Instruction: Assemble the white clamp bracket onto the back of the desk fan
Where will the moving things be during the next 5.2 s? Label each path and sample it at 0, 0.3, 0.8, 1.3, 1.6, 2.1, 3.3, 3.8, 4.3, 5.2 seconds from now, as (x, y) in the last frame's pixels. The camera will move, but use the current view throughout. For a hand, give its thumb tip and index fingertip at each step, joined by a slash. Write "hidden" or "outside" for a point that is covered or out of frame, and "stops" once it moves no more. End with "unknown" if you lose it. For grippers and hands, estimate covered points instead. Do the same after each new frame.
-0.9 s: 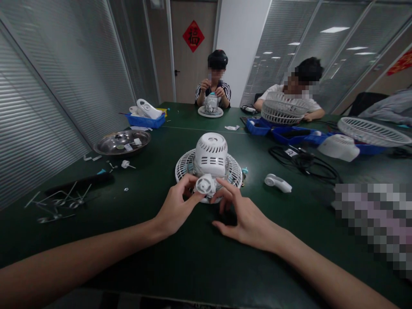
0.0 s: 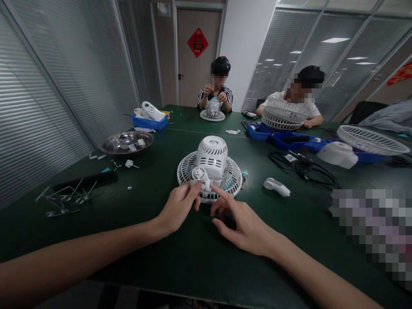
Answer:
left hand: (201, 182)/(200, 200) (202, 181)/(198, 207) (198, 179)/(198, 199) (193, 172)/(199, 206) (198, 173)/(204, 209) (210, 188)/(213, 208) (203, 182)/(214, 210) (206, 186)/(210, 206) (202, 180)/(207, 208) (205, 184)/(211, 204)
right hand: (217, 224)/(210, 185) (217, 223)/(211, 183) (217, 220)/(209, 183) (222, 210)/(212, 183) (221, 209)/(214, 181) (224, 204)/(214, 182) (219, 219)/(216, 187) (220, 218)/(219, 187) stops

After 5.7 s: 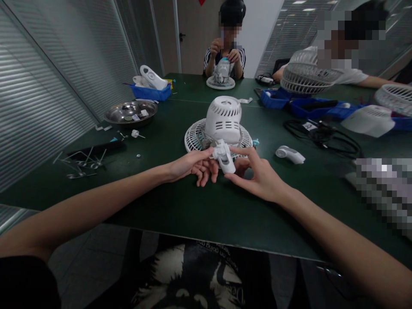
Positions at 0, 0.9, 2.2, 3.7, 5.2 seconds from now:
left hand: (215, 149)/(216, 175) (211, 145)/(221, 174) (218, 164)/(219, 172) (214, 146)/(216, 174) (186, 119)/(178, 124)
right hand: (229, 178)/(229, 152) (228, 178)/(228, 152) (228, 178)/(227, 152) (227, 181)/(226, 152) (206, 176)/(210, 145)

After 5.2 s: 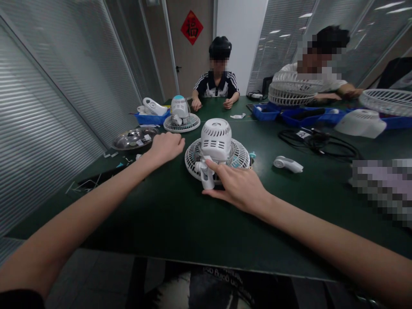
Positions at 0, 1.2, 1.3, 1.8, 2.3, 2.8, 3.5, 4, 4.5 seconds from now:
white desk fan with bracket: (216, 149) (232, 113) (232, 111) (215, 93) stops
white desk fan with teal blades: (181, 116) (183, 114) (183, 114) (187, 119) (206, 137) (210, 145) stops
round teal cap: (178, 98) (178, 98) (178, 98) (185, 100) (206, 112) (214, 115) (197, 107) (197, 134) (193, 136)
right hand: (206, 193)/(207, 162) (223, 129)/(226, 115) (225, 126)/(229, 113) (244, 139)/(253, 139) (247, 158)/(248, 157) (250, 149)/(249, 153) (232, 158)/(234, 162) (242, 149)/(245, 153) (242, 162)/(242, 165)

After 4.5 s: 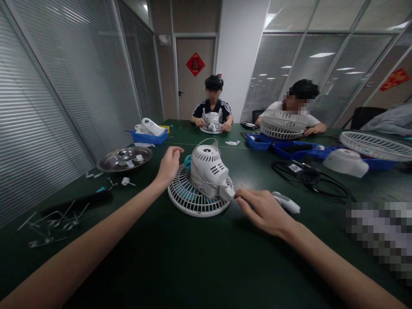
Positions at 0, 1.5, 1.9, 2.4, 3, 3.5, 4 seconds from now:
bolt with teal knob: hidden hidden hidden hidden (228, 201) (230, 201) (233, 193)
left hand: (179, 152)/(183, 151) (232, 188)/(240, 175) (230, 184)/(236, 177) (229, 183)/(235, 176) (229, 186)/(238, 177) (230, 190)/(239, 178) (231, 189)/(240, 178)
right hand: (237, 201)/(237, 203) (233, 191)/(236, 184) (242, 202)/(230, 198) (235, 207)/(225, 203) (228, 204)/(238, 169) (229, 205)/(236, 171) (231, 198)/(232, 180)

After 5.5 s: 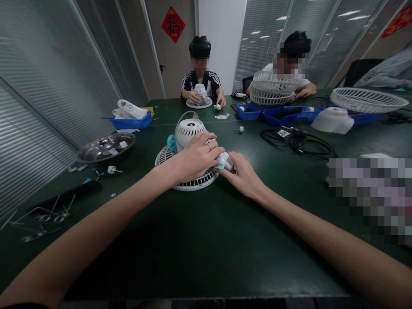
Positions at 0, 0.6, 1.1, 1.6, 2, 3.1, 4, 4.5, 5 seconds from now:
white desk fan with teal blades: (188, 154) (188, 156) (182, 156) (181, 158) (187, 162) (183, 167) stops
small metal nut: hidden hidden (228, 170) (220, 162) hidden hidden hidden hidden hidden
left hand: (219, 162)/(224, 152) (186, 173)/(189, 173) (158, 165)/(155, 157) (163, 180)/(159, 167) (167, 189)/(163, 176) (148, 165)/(160, 164) (157, 174)/(160, 162) stops
right hand: (217, 168)/(223, 167) (231, 179)/(227, 167) (229, 171)/(232, 168) (224, 165)/(225, 162) (165, 191)/(161, 190) (149, 167)/(145, 156) (154, 166)/(148, 162) stops

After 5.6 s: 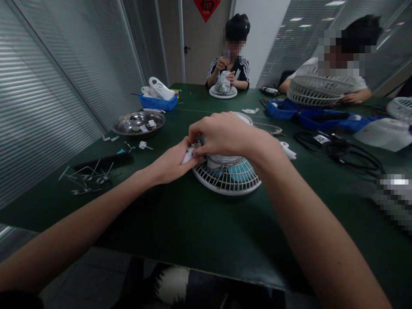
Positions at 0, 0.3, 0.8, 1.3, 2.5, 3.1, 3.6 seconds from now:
left hand: (203, 159)/(199, 143) (199, 155)/(198, 143) (202, 171)/(203, 160) (204, 173)/(201, 161) (207, 166)/(201, 158) (211, 169)/(202, 160) (208, 168)/(202, 159)
right hand: (198, 151)/(193, 143) (196, 148)/(191, 142) (205, 170)/(201, 166) (210, 172)/(203, 168) (210, 166)/(205, 166) (209, 165)/(206, 164) (213, 166)/(206, 165)

